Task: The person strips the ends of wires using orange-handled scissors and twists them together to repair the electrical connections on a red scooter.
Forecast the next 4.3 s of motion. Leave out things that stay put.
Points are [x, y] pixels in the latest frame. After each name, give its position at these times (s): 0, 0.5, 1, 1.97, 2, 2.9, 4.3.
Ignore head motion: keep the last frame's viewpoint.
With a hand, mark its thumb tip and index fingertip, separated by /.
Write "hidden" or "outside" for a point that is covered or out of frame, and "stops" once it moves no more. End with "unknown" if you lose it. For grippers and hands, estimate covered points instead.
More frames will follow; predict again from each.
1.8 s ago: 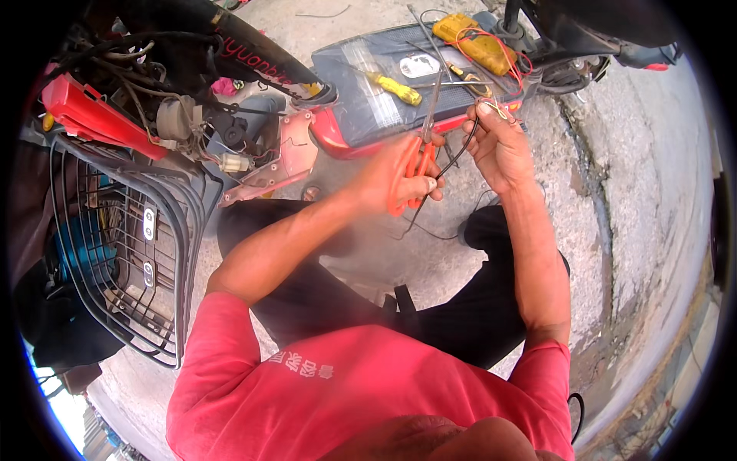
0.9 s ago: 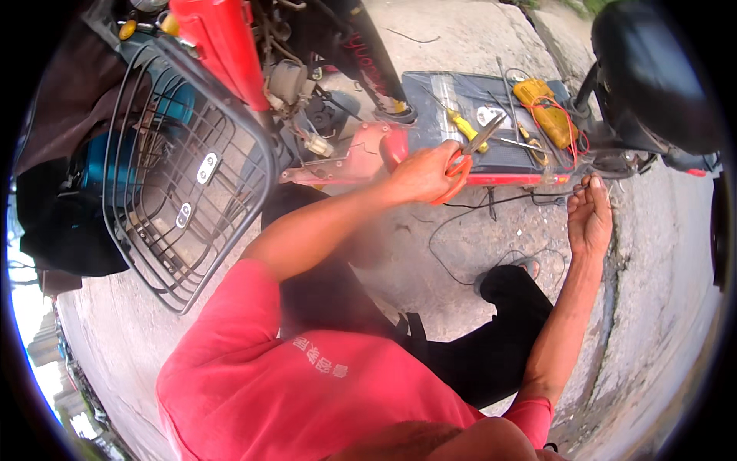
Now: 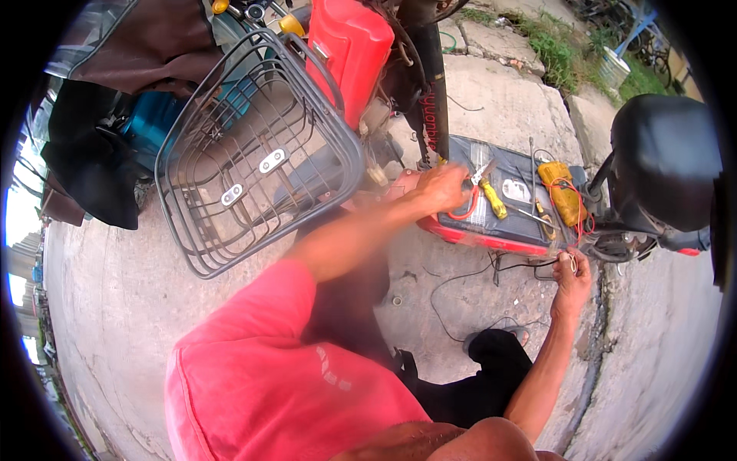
orange-handled scissors: [471, 187] [472, 187] [472, 187] [472, 187] [472, 187] [472, 187] [478, 171]
short black cable with colored inner wires: [532, 265] [533, 265] [478, 308] [521, 266] [520, 264] [512, 249] [563, 255]
left hand: [467, 193]/[463, 178] [492, 261]/[486, 279] [476, 274]/[471, 284] [489, 265]/[498, 252] [492, 259]/[501, 246] [496, 249]/[500, 245] [479, 182]/[476, 173]
right hand: [564, 256]/[566, 250] [537, 261]/[541, 256] [467, 314]/[467, 302] [534, 261]/[529, 254] [528, 263]/[524, 257] [508, 262]/[508, 247] [549, 251]/[541, 249]

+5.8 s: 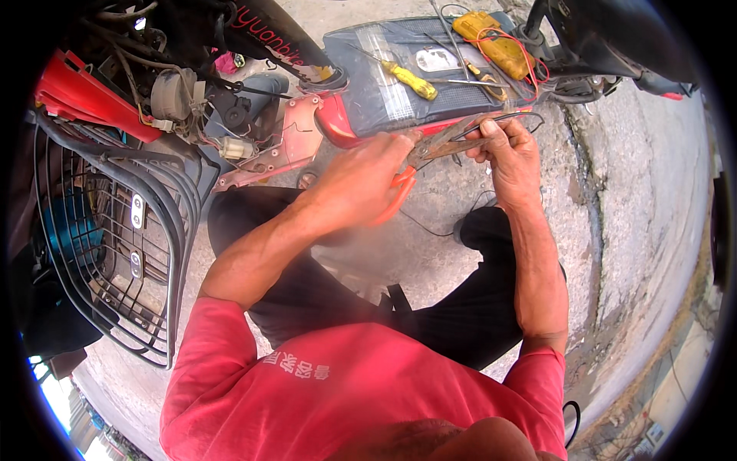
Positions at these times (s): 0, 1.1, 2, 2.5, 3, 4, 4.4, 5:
orange-handled scissors: [415, 163] [413, 168] [402, 149] [375, 85] [383, 83] [372, 88] stops
short black cable with colored inner wires: [495, 120] [492, 125] [519, 117] [491, 120] [473, 129] [447, 145] [446, 146] [442, 150]
left hand: [399, 174]/[414, 132] [398, 179]/[405, 149] [398, 160]/[402, 130] [375, 103]/[363, 71] [383, 99]/[380, 82] [419, 159]/[425, 149] [428, 159]/[429, 156] [420, 168]/[428, 162]
right hand: [484, 120]/[477, 126] [481, 123]/[472, 134] [502, 114]/[495, 121] [483, 119]/[477, 129] [473, 125]/[470, 139] [448, 135]/[442, 146] [440, 165]/[439, 172] [436, 176]/[437, 182]

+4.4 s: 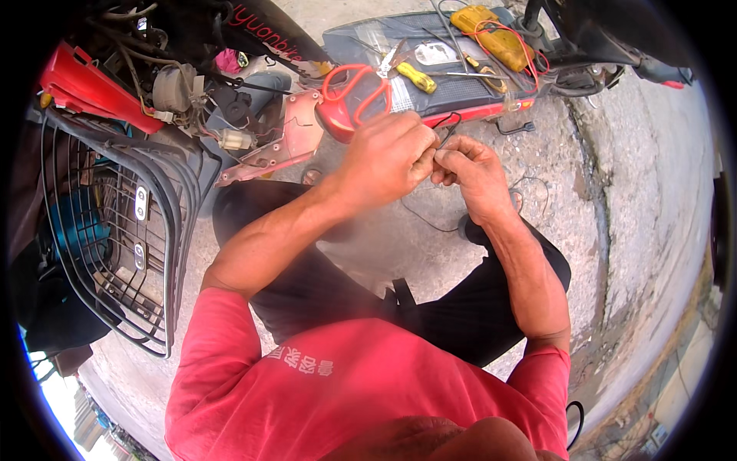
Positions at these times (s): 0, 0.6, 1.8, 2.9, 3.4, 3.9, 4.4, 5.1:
short black cable with colored inner wires: [443, 136] [441, 140] [428, 177] [428, 160] [431, 156] [429, 155] [436, 154] [428, 167]
left hand: [426, 149]/[426, 145] [418, 158]/[426, 151] [382, 106]/[387, 104] [397, 118]/[409, 116] [422, 145]/[417, 135] [420, 145]/[416, 141] [420, 141]/[413, 132] [423, 156]/[435, 129]
right hand: [439, 155]/[438, 162] [435, 166]/[436, 172] [445, 217]/[450, 219] [420, 169]/[423, 163] [428, 163]/[436, 164] [424, 166]/[432, 167] [437, 150]/[437, 157] [427, 175]/[423, 169]

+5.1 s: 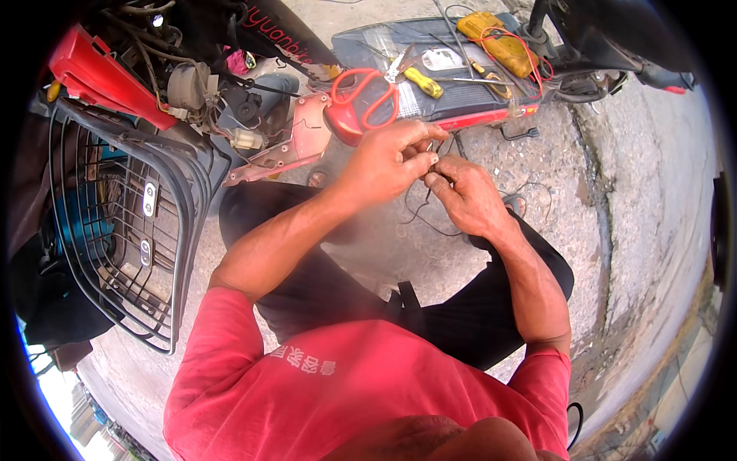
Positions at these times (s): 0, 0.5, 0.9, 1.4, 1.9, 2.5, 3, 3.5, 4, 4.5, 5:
short black cable with colored inner wires: [434, 171] [432, 172] [431, 170] [436, 170] [449, 148] [454, 145] [448, 154] [446, 166] [440, 152] [433, 159] [437, 158]
left hand: [429, 160]/[441, 133] [428, 149]/[431, 127] [428, 147]/[427, 127] [425, 144]/[422, 137] [421, 144]/[422, 138] [421, 160]/[424, 150] [429, 161]/[426, 153] [431, 157]/[428, 161] [427, 150]/[422, 155] [429, 152]/[424, 156] [437, 154]/[433, 134]
right hand: [433, 179]/[429, 173] [433, 169]/[423, 174] [434, 166]/[425, 174] [440, 160]/[426, 170] [464, 135]/[443, 141] [463, 134]/[457, 137] [454, 143]/[449, 147] [452, 134]/[444, 150] [444, 155]/[453, 144] [438, 161]/[437, 146] [440, 161]/[443, 151]

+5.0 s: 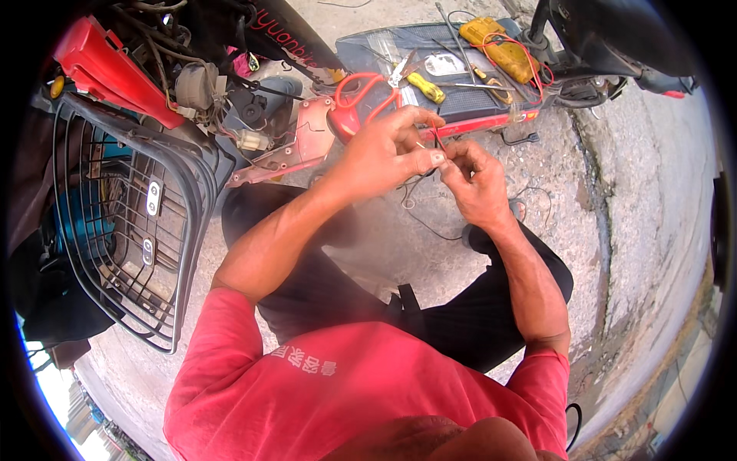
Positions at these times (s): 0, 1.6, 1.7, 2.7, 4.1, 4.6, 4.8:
orange-handled scissors: [381, 89] [388, 87] [388, 87] [430, 149] [407, 127] [408, 125] [414, 126]
short black cable with colored inner wires: [439, 163] [459, 159] [461, 160] [505, 158] [480, 161] [425, 177] [431, 169]
left hand: [440, 158]/[436, 138] [382, 110]/[380, 77] [382, 110]/[380, 75] [414, 170]/[437, 133] [421, 154]/[422, 109] [421, 165]/[426, 118] [424, 165]/[427, 117]
right hand: [442, 165]/[445, 155] [467, 138]/[465, 138] [468, 138]/[465, 138] [512, 135]/[500, 124] [482, 143]/[475, 145] [426, 183]/[425, 184] [428, 179]/[426, 178]

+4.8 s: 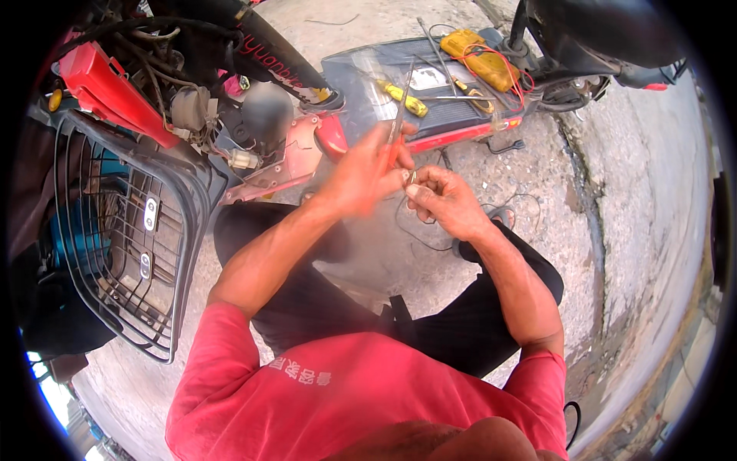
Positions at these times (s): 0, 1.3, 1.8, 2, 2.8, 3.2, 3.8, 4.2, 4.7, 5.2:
orange-handled scissors: [393, 141] [402, 141] [410, 166] [409, 167] [413, 179] stops
short black cable with colored inner wires: [412, 181] [453, 172] [456, 177] [458, 180] stops
left hand: [406, 177]/[407, 131] [400, 171]/[406, 131] [404, 194]/[415, 144] [403, 195]/[414, 145] [400, 197]/[422, 154] [408, 193]/[419, 163] stops
right hand: [410, 190]/[409, 190] [455, 147]/[455, 148] [455, 151]/[450, 151] [458, 149]/[455, 150] [452, 163]/[447, 157] [451, 162]/[446, 154] [450, 159]/[444, 156] [453, 162]/[445, 158] stops

